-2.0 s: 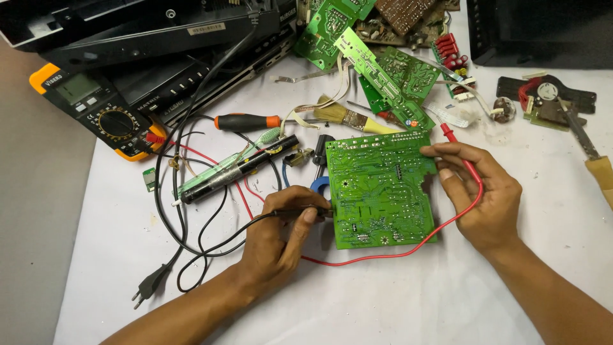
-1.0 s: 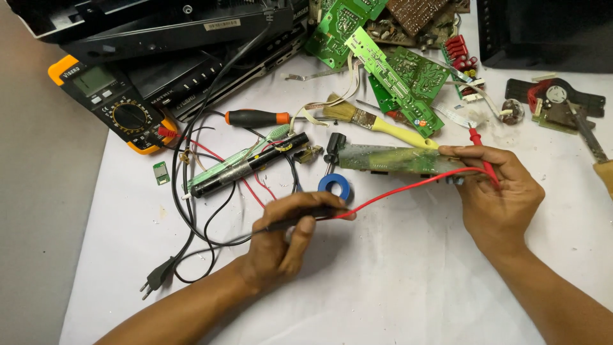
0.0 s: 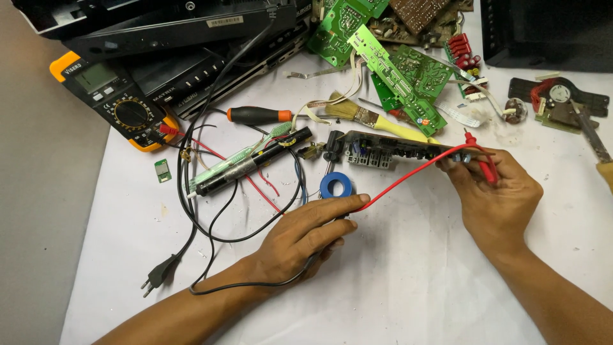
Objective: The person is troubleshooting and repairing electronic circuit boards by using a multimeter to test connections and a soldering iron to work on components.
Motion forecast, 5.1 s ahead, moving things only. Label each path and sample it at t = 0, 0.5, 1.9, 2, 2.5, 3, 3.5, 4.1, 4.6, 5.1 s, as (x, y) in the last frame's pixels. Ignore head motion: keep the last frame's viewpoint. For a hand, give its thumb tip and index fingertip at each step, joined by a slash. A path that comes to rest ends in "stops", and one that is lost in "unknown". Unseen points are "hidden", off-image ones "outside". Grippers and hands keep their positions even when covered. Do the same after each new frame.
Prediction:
large square green circuit board: (404, 151) (405, 150) (402, 161) (402, 170) (395, 189) (383, 182) stops
red multimeter probe with lead: (481, 158) (480, 158) (481, 158) (482, 158) (489, 163) (464, 157) (451, 159) (453, 163) (457, 169) (439, 186)
black multimeter probe with lead: (319, 250) (319, 249) (304, 268) (301, 286) (304, 334) (316, 212) (327, 212) (337, 216) (340, 221) (341, 220)
left hand: (338, 233)/(349, 222) (336, 237)/(349, 223) (328, 256)/(344, 237) (334, 265)/(347, 249) (339, 311)/(357, 297) (327, 218)/(337, 206) (342, 217)/(344, 211) (349, 225)/(351, 216) (349, 228)/(354, 225) (353, 229)/(353, 219)
right hand: (448, 160)/(461, 153) (447, 160)/(463, 166) (452, 167)/(459, 155) (452, 168)/(458, 156) (450, 173)/(460, 172) (451, 168)/(445, 173) (431, 174)/(429, 172) (437, 170)/(427, 162) (455, 175)/(445, 151) (429, 188)/(429, 173)

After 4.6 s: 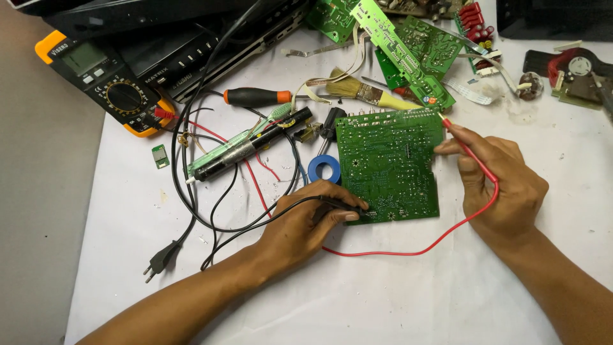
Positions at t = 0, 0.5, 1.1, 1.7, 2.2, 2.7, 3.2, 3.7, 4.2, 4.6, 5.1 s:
red multimeter probe with lead: (466, 148) (447, 167) (447, 170) (452, 152) (447, 149) (444, 150) (448, 155) stops
right hand: (465, 155)/(454, 129) (437, 169)/(436, 153) (441, 172)/(437, 161) (445, 152)/(438, 143) (438, 150)/(435, 137) (437, 150)/(433, 138) (442, 153)/(436, 147) stops

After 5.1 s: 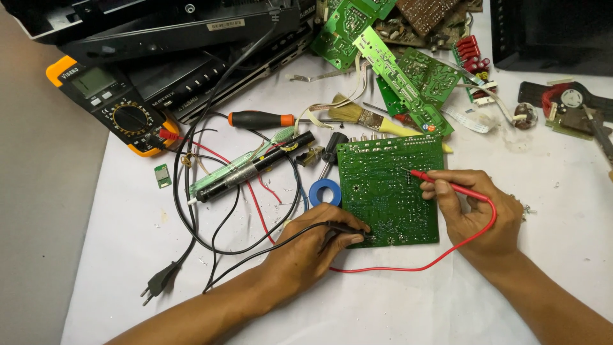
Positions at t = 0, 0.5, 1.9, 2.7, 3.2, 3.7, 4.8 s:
red multimeter probe with lead: (448, 185) (455, 193) (447, 195) (443, 195) (438, 195) (427, 202) (424, 200)
right hand: (441, 181)/(436, 175) (451, 185)/(445, 182) (439, 192)/(433, 188) (435, 193)/(427, 187) (430, 197)/(423, 189) (417, 205)/(413, 191) (415, 200)/(407, 192)

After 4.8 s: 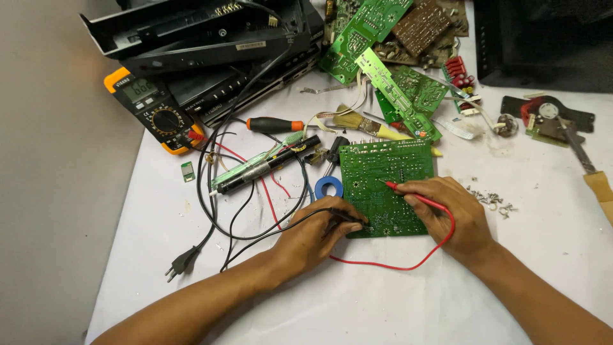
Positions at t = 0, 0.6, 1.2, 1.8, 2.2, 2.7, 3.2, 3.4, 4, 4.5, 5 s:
red multimeter probe with lead: (417, 196) (425, 196) (427, 192) (459, 183) (459, 194) (459, 193) (456, 190) (457, 192) stops
right hand: (409, 196)/(402, 189) (417, 197)/(409, 189) (418, 199)/(415, 188) (449, 179)/(452, 172) (450, 184)/(452, 181) (450, 183)/(451, 178) (448, 188)/(451, 179) (447, 188)/(450, 179) (451, 193)/(453, 184) stops

